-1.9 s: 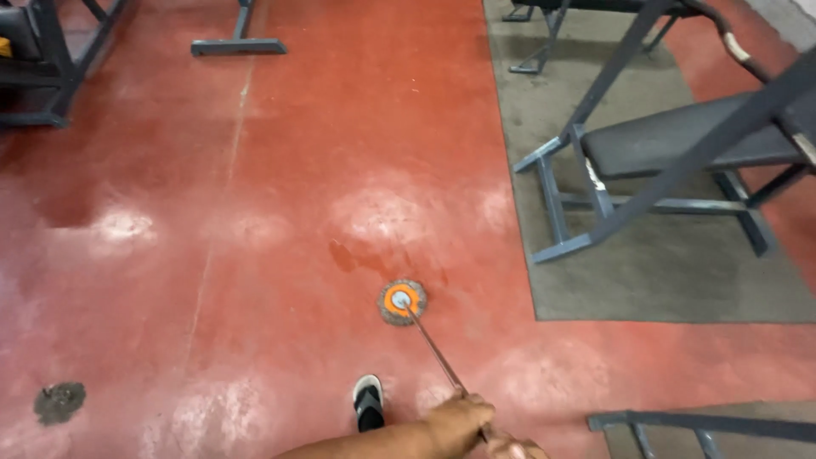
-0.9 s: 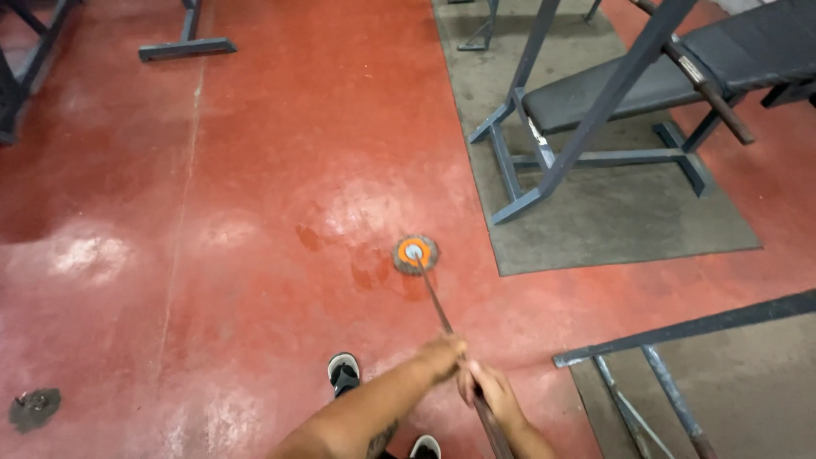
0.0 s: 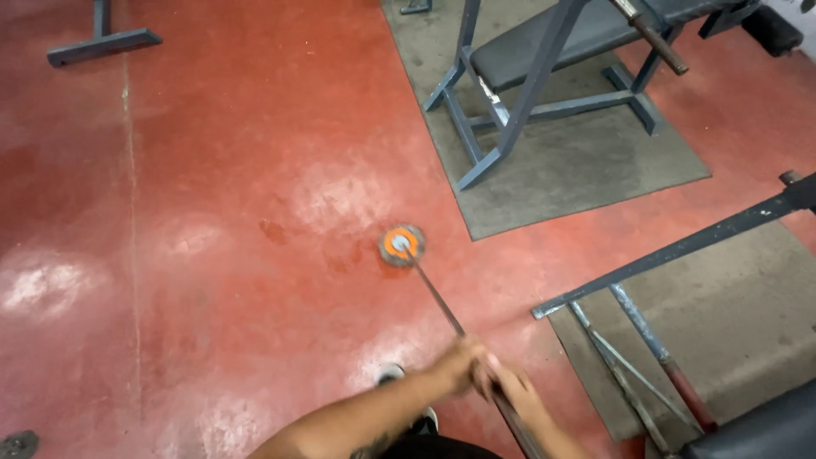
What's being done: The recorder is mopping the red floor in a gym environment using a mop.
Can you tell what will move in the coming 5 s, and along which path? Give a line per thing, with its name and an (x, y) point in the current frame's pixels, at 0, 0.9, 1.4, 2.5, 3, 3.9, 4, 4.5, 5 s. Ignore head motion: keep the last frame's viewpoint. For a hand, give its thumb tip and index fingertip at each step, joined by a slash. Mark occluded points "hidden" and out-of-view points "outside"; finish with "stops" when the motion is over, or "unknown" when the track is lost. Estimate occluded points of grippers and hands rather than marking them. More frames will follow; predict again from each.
spin mop with round orange head and metal handle: (402, 246) (511, 222) (536, 198) (543, 182) (517, 220) (408, 320) (403, 315) (351, 316) (294, 329)
left hand: (486, 350)/(487, 354) (596, 363)/(601, 360) (608, 320)/(614, 317) (613, 278)/(607, 281) (611, 316)/(600, 314) (514, 415)/(510, 408) (506, 398)/(504, 394) (453, 402)/(453, 395) (408, 391)/(404, 387)
right hand: (495, 359)/(493, 396) (645, 346)/(635, 391) (649, 302)/(641, 337) (665, 255)/(669, 289) (703, 306)/(689, 338) (556, 436)/outside (527, 409)/(537, 440) (487, 433)/outside (418, 414)/(425, 445)

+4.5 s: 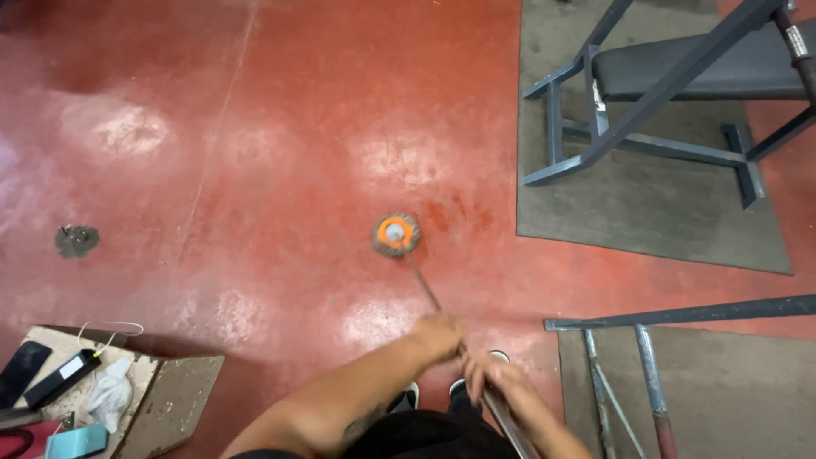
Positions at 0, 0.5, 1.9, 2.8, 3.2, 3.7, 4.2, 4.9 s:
spin mop with round orange head and metal handle: (396, 235) (342, 231) (323, 219) (286, 177) (281, 164) (241, 143) (207, 107) (179, 86)
left hand: (461, 347)/(462, 342) (422, 325)/(419, 320) (422, 311)/(421, 310) (395, 266)/(386, 262) (402, 249)/(388, 246) (366, 240)/(354, 234) (314, 201)/(308, 200) (290, 181)/(290, 173)
right hand: (496, 365)/(478, 399) (433, 334)/(430, 364) (438, 305)/(440, 341) (419, 254)/(423, 291) (419, 236)/(418, 273) (391, 218)/(388, 256) (303, 178)/(307, 210) (277, 136)/(278, 172)

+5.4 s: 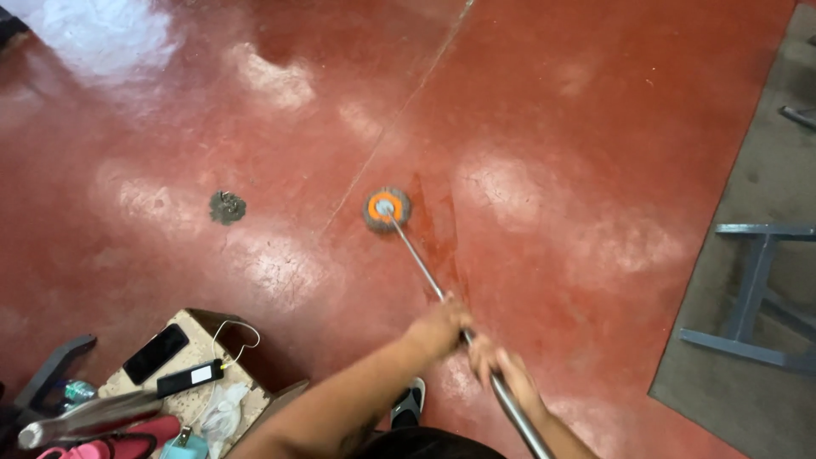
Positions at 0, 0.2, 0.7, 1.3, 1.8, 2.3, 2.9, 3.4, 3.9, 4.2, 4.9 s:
spin mop with round orange head and metal handle: (386, 209) (394, 205) (399, 292) (426, 304) (403, 274) (392, 331) outside outside outside outside outside
left hand: (464, 340)/(466, 330) (456, 323)/(462, 315) (475, 407)/(480, 404) (515, 451)/(515, 447) (472, 397)/(464, 385) (486, 458)/(484, 455) outside outside outside outside outside
right hand: (505, 351)/(487, 388) (485, 324)/(472, 356) outside outside (504, 441)/outside outside outside outside outside outside outside

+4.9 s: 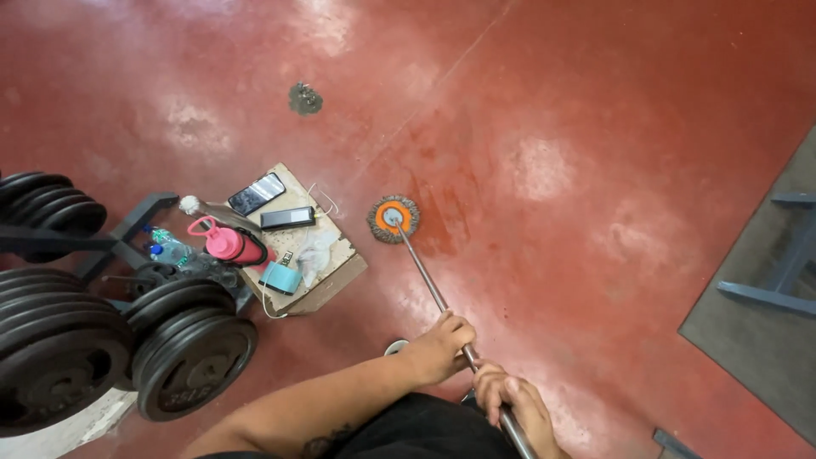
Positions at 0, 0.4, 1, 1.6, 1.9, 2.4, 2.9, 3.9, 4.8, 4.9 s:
spin mop with round orange head and metal handle: (394, 219) (375, 177) (359, 215) (491, 235) (524, 205) (471, 271) (527, 306) (582, 306) (578, 290) (579, 289)
left hand: (474, 362)/(471, 343) (435, 286)/(436, 273) (427, 339)/(432, 321) (540, 386)/(541, 372) (537, 334)/(541, 325) (495, 412)/(499, 397) (561, 443)/(552, 438) outside/(582, 457) (583, 428)/(589, 427) (567, 416)/(570, 415)
right hand: (515, 374)/(494, 415) (452, 288)/(444, 318) (455, 343)/(447, 376) (608, 432)/(567, 449) (594, 372)/(561, 392) outside outside outside (629, 457)/outside (615, 454)/outside

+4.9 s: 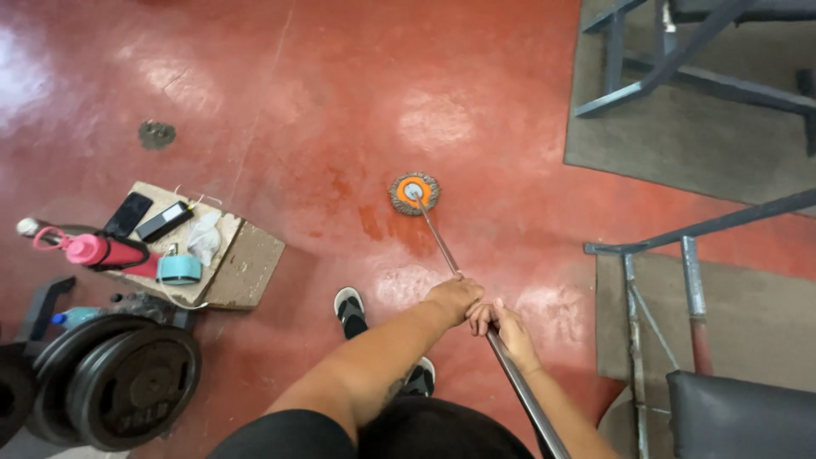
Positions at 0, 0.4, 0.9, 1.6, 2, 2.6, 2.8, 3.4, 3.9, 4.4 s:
spin mop with round orange head and metal handle: (414, 193) (369, 233) (350, 208) (366, 206) (389, 238) (408, 234) (409, 219) (392, 170) (371, 177) (369, 154)
left hand: (470, 305)/(473, 303) (460, 355)/(451, 353) (445, 304)/(442, 304) (430, 312)/(431, 307) (445, 361)/(446, 353) (460, 381)/(458, 378) (458, 357)/(457, 356) (442, 304)/(444, 300) (413, 318)/(413, 316) (399, 284)/(401, 282)
right hand: (495, 303)/(480, 330) (490, 404)/(479, 428) (448, 319)/(453, 348) (439, 323)/(427, 342) (461, 371)/(454, 403) (494, 396)/(467, 402) (487, 385)/(466, 397) (459, 316)/(436, 338) (425, 342)/(410, 353) (407, 298)/(389, 314)

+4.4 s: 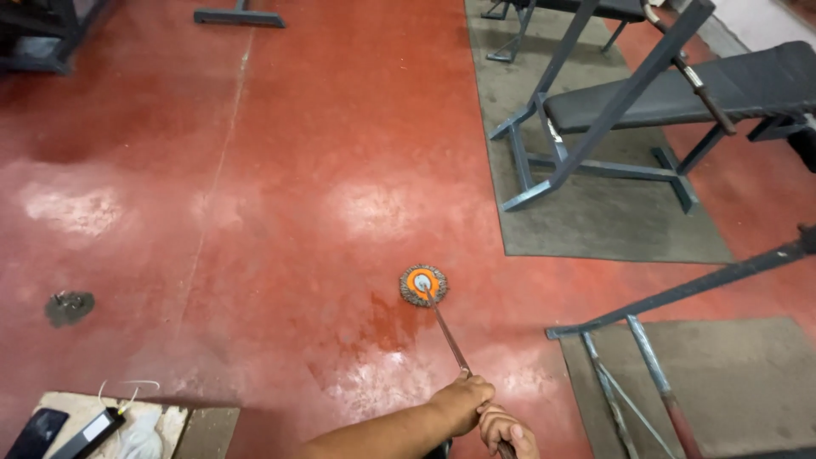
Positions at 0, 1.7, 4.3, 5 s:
spin mop with round orange head and metal handle: (423, 286) (477, 121) outside outside
left hand: (483, 409)/(484, 406) (517, 204)/(524, 191) outside outside
right hand: (519, 422)/(497, 447) (543, 184)/(525, 205) outside outside

